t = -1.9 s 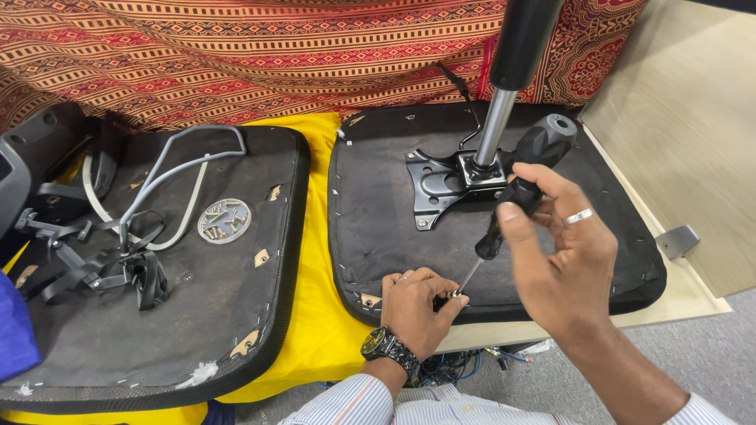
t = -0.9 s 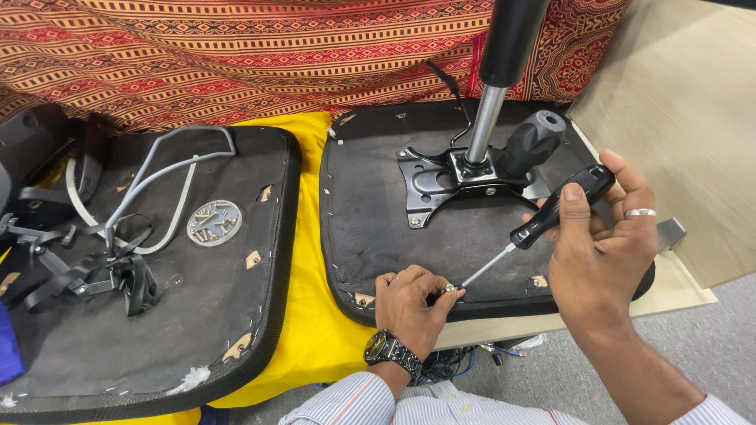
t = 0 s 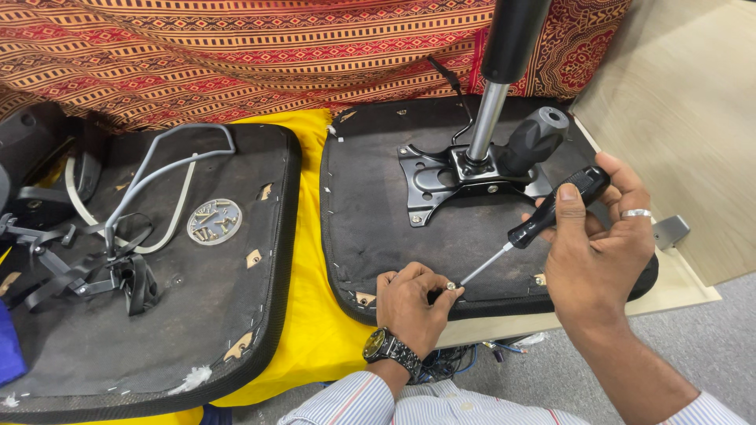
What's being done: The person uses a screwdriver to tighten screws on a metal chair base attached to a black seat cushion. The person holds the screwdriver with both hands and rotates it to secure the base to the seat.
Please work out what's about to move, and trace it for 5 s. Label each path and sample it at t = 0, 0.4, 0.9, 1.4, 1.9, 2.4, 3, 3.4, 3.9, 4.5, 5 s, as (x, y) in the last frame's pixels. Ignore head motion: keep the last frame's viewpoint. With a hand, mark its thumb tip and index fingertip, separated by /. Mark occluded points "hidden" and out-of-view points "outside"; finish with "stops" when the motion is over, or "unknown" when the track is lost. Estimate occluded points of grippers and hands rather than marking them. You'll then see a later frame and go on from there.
black-handled screwdriver: (533, 226) (530, 230) (529, 275) (509, 288) (513, 292) stops
right hand: (567, 186)/(597, 159) (565, 189)/(589, 165) (476, 243)/(472, 231) (444, 290)/(458, 283) (451, 284)/(462, 284) (456, 262)/(464, 269) (454, 263)/(463, 269) (454, 263)/(465, 269) (458, 256)/(462, 267) (457, 257)/(462, 267) (456, 286)/(460, 278)

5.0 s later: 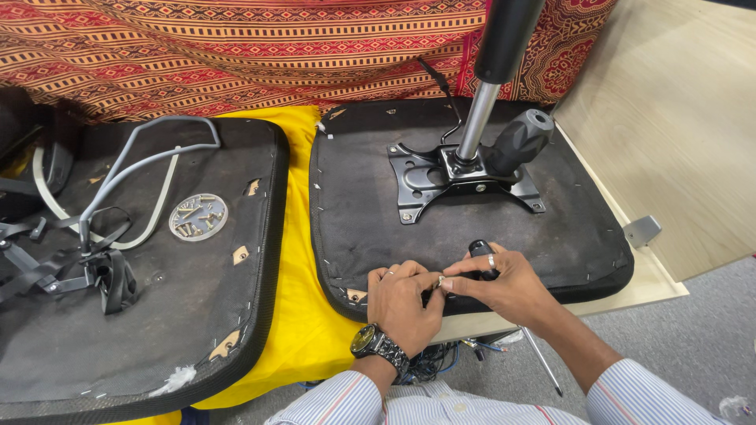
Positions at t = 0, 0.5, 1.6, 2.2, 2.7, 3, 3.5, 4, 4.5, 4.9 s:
black-handled screwdriver: (504, 293) (507, 309) (507, 307) (507, 311) (501, 306) (526, 263) (603, 223) (582, 229) (581, 226) (574, 228)
small silver screw: (439, 281) (415, 251) hidden hidden hidden hidden hidden hidden hidden hidden
left hand: (442, 290)/(441, 285) (425, 255)/(422, 249) (202, 217)/(190, 214) (317, 239)/(311, 232) (452, 298)/(439, 272) (459, 297)/(446, 267) (503, 343)/(526, 289) (500, 336)/(512, 280) (499, 325)/(499, 268) (493, 326)/(496, 265)
right hand: (446, 284)/(449, 276) (455, 254)/(451, 272) (448, 258)/(448, 268) (449, 261)/(451, 270) (484, 269)/(469, 229) (541, 244)/(546, 203) (616, 207)/(663, 156) (581, 210)/(617, 167) (593, 206)/(619, 168) (582, 207)/(620, 171)

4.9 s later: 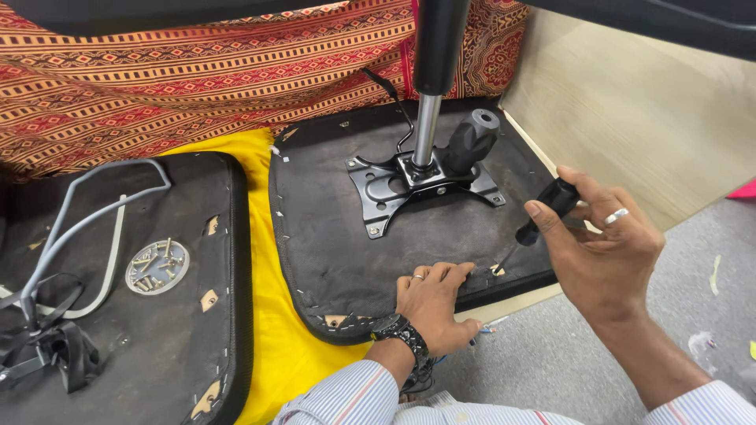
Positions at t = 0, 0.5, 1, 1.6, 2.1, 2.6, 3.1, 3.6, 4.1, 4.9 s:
black-handled screwdriver: (533, 228) (528, 235) (535, 245) (547, 237) (549, 234) (543, 238) (542, 235) (538, 235) (538, 233) (541, 229)
left hand: (474, 330)/(469, 267) (477, 320)/(469, 266) (498, 287)/(494, 283) (503, 282)/(497, 279) stops
right hand: (537, 207)/(567, 169) (531, 218)/(549, 180) (530, 223)/(550, 184) (544, 214)/(569, 177) (562, 209)/(576, 177) (550, 214)/(560, 179) (547, 209)/(559, 178) (542, 210)/(550, 178) (547, 203)/(550, 172) (550, 195)/(555, 161)

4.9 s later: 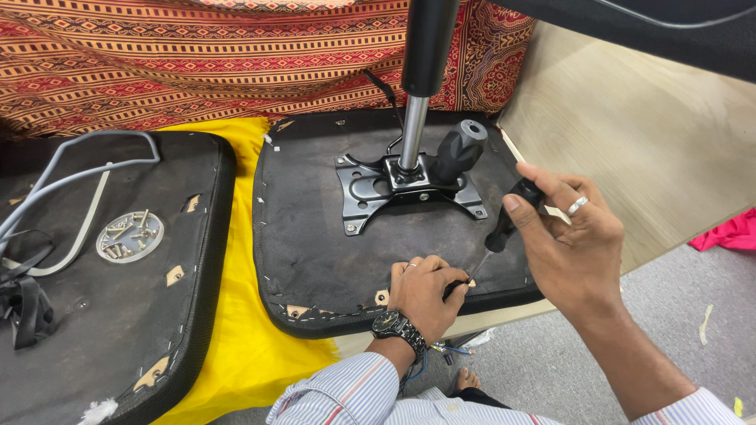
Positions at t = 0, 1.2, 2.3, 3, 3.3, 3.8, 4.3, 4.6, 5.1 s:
black-handled screwdriver: (501, 235) (508, 237) (497, 238) (495, 238) (496, 239) (494, 236) (486, 234) (497, 236) (517, 242)
left hand: (464, 286)/(465, 282) (467, 289)/(464, 285) (465, 289)/(464, 281) (466, 290)/(464, 282) (467, 290)/(464, 282) (466, 290)/(465, 281) (468, 289)/(466, 283) (470, 290)/(466, 282) (480, 292)/(471, 288)
right hand: (513, 201)/(522, 169) (524, 213)/(548, 177) (507, 212)/(524, 179) (509, 207)/(513, 181) (499, 210)/(510, 184) (500, 207)/(507, 180) (485, 208)/(492, 173) (489, 213)/(500, 180) (518, 217)/(522, 178)

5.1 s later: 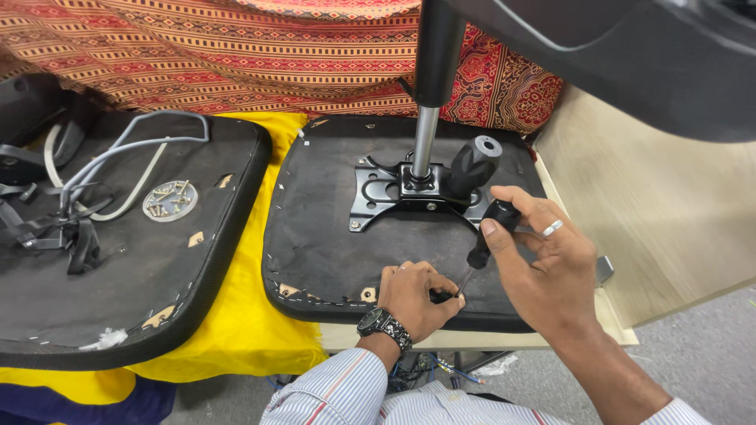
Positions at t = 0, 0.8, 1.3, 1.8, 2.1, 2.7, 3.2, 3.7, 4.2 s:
black-handled screwdriver: (482, 250) (484, 254) (487, 253) (487, 254) (479, 256) (465, 238) (459, 239) (456, 241) (452, 237)
black swivel chair base with column: (441, 35) (441, 35) (441, 35) (441, 35) (441, 35) (441, 35) (434, 20) (437, 22) (436, 26)
right hand: (486, 226)/(492, 188) (479, 230)/(493, 192) (484, 230)/(495, 184) (483, 228)/(495, 192) (474, 227)/(489, 193) (441, 127)/(475, 91) (405, 76)/(440, 51) (417, 80)/(439, 57) (417, 82)/(435, 52)

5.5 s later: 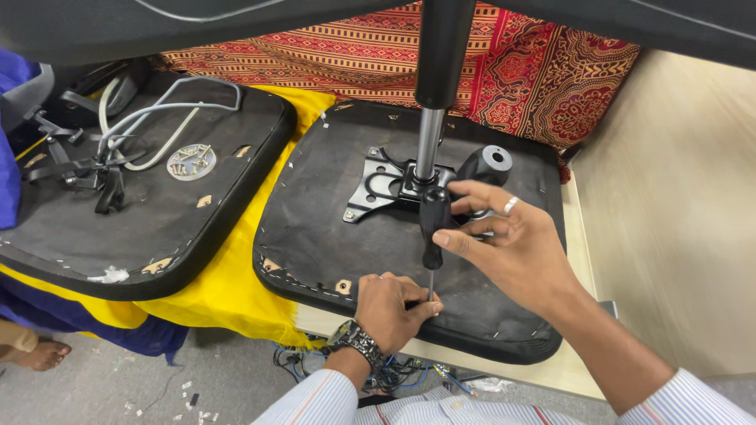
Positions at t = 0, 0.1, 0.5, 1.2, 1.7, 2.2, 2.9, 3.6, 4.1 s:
black-handled screwdriver: (433, 242) (436, 246) (441, 251) (434, 258) (433, 268) (452, 267) (449, 270) (437, 275) (437, 274)
left hand: (439, 307)/(431, 307) (440, 308)/(432, 307) (438, 315)/(431, 306) (439, 317)/(432, 307) (433, 321)/(426, 309) stops
right hand: (442, 241)/(451, 188) (435, 243)/(463, 166) (428, 236)/(448, 187) (430, 236)/(429, 196) (425, 242)/(430, 198) (462, 243)/(468, 205) (461, 244)/(463, 209) (431, 246)/(447, 213) (433, 245)/(449, 215)

